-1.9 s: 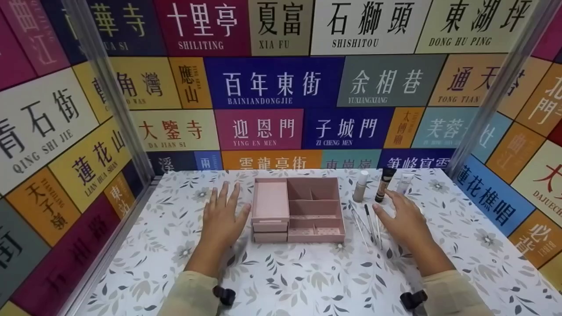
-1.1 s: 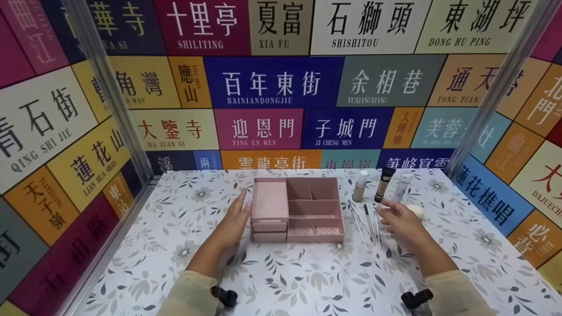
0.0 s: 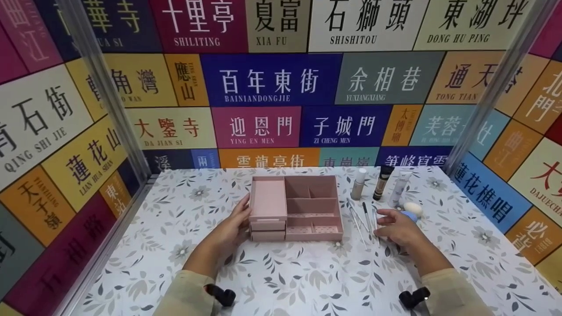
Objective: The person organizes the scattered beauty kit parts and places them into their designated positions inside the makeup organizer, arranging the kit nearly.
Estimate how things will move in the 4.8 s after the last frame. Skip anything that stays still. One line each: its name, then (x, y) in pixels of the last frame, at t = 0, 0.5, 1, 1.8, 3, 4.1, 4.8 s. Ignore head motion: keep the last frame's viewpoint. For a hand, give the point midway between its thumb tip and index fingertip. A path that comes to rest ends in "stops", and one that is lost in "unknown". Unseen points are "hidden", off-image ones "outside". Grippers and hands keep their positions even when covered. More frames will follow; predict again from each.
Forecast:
white makeup brush: (375, 226) (375, 226) (377, 225) (380, 220) (351, 202) (287, 190) (259, 190)
right hand: (381, 218) (380, 220) (384, 221) (388, 215) (355, 197) (290, 182) (265, 182)

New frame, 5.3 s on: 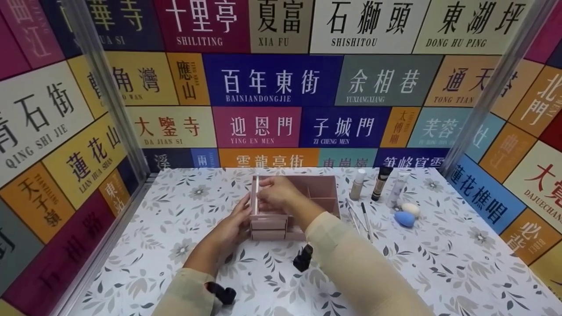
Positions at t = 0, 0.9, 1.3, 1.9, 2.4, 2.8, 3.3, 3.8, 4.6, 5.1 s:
right hand: (263, 186) (275, 187) (292, 196) (331, 201) (359, 197) (370, 198) (375, 204) (374, 212) (375, 217) (377, 219)

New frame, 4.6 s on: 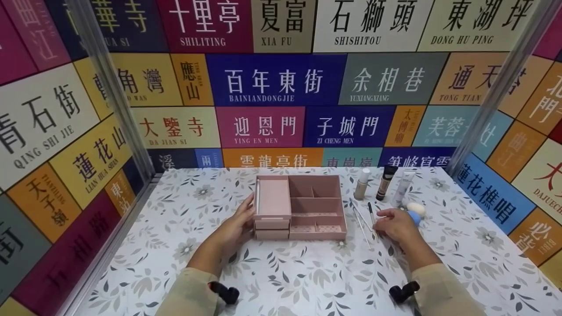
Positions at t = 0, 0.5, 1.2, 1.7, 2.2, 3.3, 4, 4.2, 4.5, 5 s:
dark-tipped makeup brush: (372, 219) (374, 220) (375, 214) (370, 206) (353, 200) (291, 188) (271, 188) (270, 190) (269, 195) (267, 196)
right hand: (380, 217) (382, 219) (381, 211) (372, 203) (357, 198) (297, 184) (277, 184) stops

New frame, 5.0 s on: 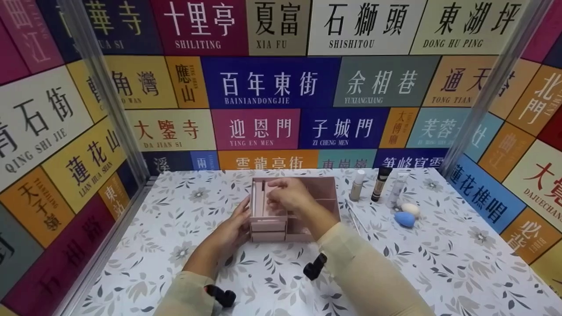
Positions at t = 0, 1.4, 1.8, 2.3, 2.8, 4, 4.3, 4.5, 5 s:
right hand: (273, 187) (325, 192) (349, 193) (364, 197) (365, 198) (364, 213) (364, 213) (365, 212) (364, 206)

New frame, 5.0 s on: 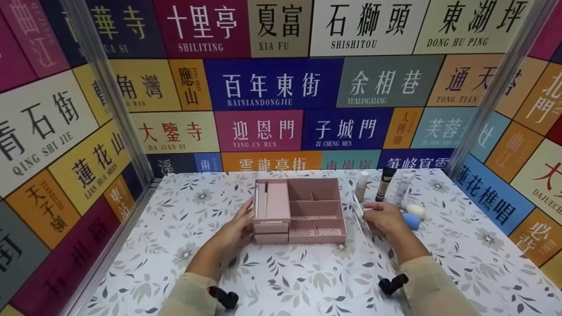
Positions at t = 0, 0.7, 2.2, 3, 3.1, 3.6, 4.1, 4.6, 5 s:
white makeup brush: (363, 213) (359, 206) (306, 204) (280, 193) (278, 192) (275, 200) (264, 201) stops
right hand: (368, 207) (361, 199) (311, 200) (285, 189) (283, 188) (283, 187) (288, 187) (304, 189) (319, 194)

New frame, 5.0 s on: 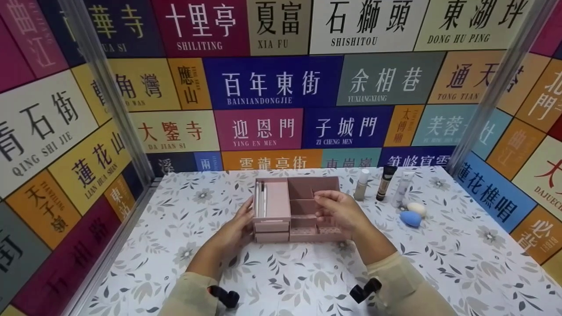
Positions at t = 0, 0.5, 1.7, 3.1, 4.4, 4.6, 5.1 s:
white makeup brush: hidden (362, 231) (362, 231) (362, 226) (363, 221) (362, 217) (354, 215)
right hand: (319, 193) (347, 193) (368, 210) (366, 219) (365, 207) (364, 204) (356, 199)

